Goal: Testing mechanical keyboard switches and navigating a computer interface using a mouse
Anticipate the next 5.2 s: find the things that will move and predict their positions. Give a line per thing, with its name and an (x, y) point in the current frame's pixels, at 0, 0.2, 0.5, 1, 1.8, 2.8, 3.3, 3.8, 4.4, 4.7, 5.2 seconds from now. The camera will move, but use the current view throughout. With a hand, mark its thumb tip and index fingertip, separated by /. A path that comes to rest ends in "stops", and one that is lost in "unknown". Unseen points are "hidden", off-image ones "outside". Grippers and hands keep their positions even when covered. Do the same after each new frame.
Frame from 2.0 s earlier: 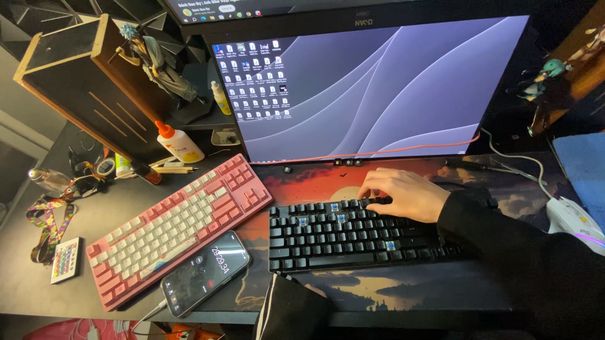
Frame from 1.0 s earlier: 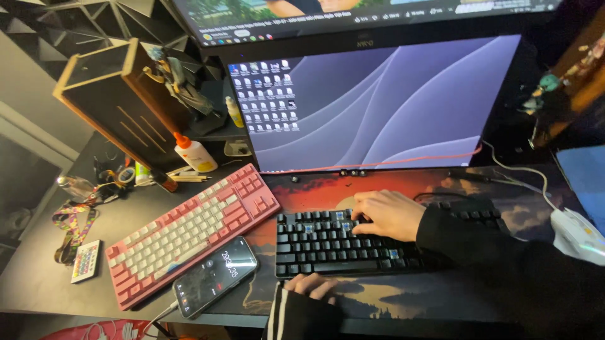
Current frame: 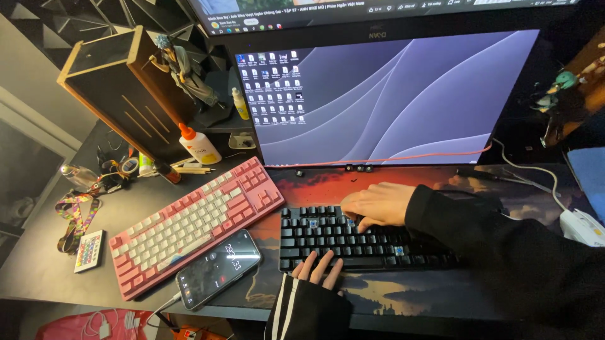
black keycap: (355, 220) (356, 221) (357, 221) (356, 214) (358, 212) (358, 208) (370, 218) (368, 217) (365, 215) (362, 212) (361, 211)
right hand: (359, 232)/(360, 217) (359, 231)/(362, 217) (360, 232)/(360, 218) (350, 223)/(352, 218) (355, 221)/(351, 216) (351, 222)/(356, 210) (373, 234)/(370, 218) (373, 233)/(375, 217) (369, 223)/(362, 216) (367, 216)/(357, 212) (363, 213)/(356, 213)

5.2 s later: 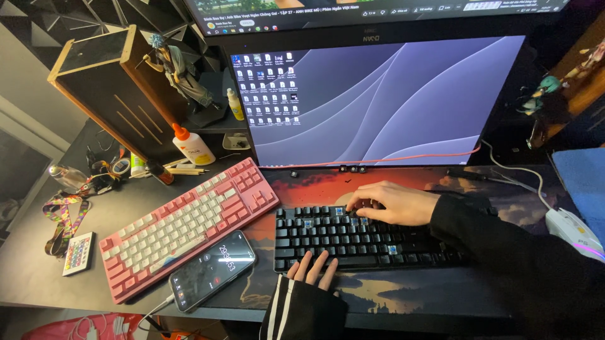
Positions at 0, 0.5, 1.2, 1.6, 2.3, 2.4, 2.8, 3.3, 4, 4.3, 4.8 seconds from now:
black keycap: (355, 212) (358, 210) (365, 208) (368, 202) (373, 191) (373, 192) (366, 217) stops
black keycap: (343, 169) (343, 169) (343, 169) (343, 169) (343, 169) (343, 169) (343, 169) (343, 169) (343, 169) (345, 171) (339, 187)
right hand: (357, 213)/(350, 213) (359, 218)/(351, 218) (354, 219)/(361, 216) (354, 219)/(359, 206) (377, 195)/(375, 193) (375, 199)/(371, 197) (366, 223)/(367, 216) (363, 225)/(368, 217) (352, 203)/(364, 196) (350, 175)/(349, 167) (340, 189)/(345, 187)

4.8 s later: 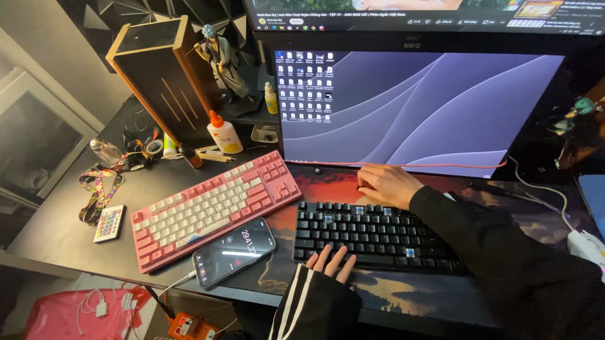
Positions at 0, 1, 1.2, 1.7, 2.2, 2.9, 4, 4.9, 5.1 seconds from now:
black keycap: (361, 186) (360, 193) (367, 189) (385, 200) (387, 205) (386, 206) stops
black keycap: (376, 171) (376, 171) (376, 171) (376, 171) (376, 171) (376, 171) (371, 176) (364, 176) (364, 177)
right hand: (361, 188)/(367, 187) (360, 197)/(366, 193) (368, 196)/(369, 189) (391, 199)/(393, 196) (387, 211)/(389, 208) (382, 209)/(394, 208) (376, 179)/(366, 170) (366, 189)/(355, 166) (366, 188)/(357, 173)

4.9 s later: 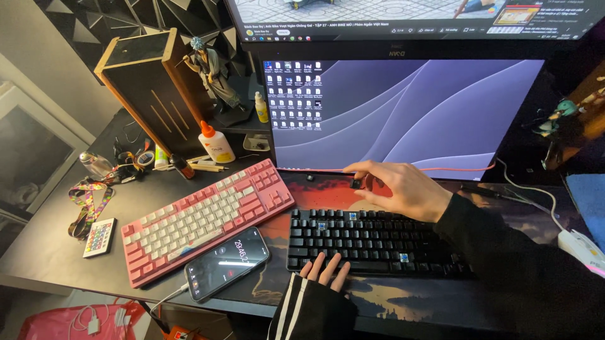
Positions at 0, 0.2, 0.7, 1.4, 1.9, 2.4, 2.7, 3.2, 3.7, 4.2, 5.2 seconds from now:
black keycap: (356, 183) (357, 184) (359, 206) (356, 214) stops
black keycap: (379, 178) (379, 178) (379, 178) (379, 178) (379, 178) (379, 178) (379, 178) (379, 178) (379, 178) (377, 176) (355, 205)
right hand: (359, 196)/(347, 174) (359, 195)/(349, 180) (361, 211)/(357, 208) (355, 219)/(355, 214) (354, 218)/(357, 215) (353, 219)/(358, 214) (352, 219)/(357, 213) (351, 220)/(357, 212) (386, 171)/(376, 167) (383, 185)/(368, 178) (354, 214)/(349, 209)

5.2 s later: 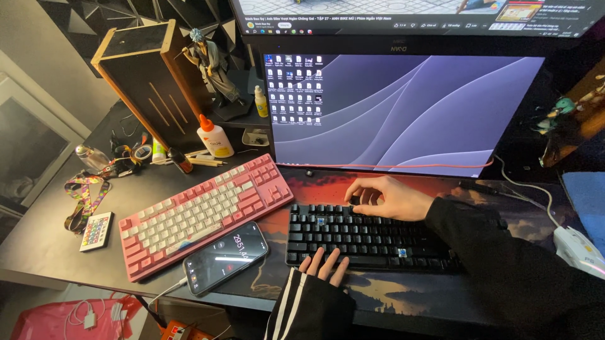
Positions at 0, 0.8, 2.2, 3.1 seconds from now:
black keycap: (354, 200) (389, 221) (401, 249) (402, 250)
right hand: (353, 209)/(348, 204) (388, 230)/(382, 222) (409, 257)/(406, 245) (400, 260)/(375, 200)

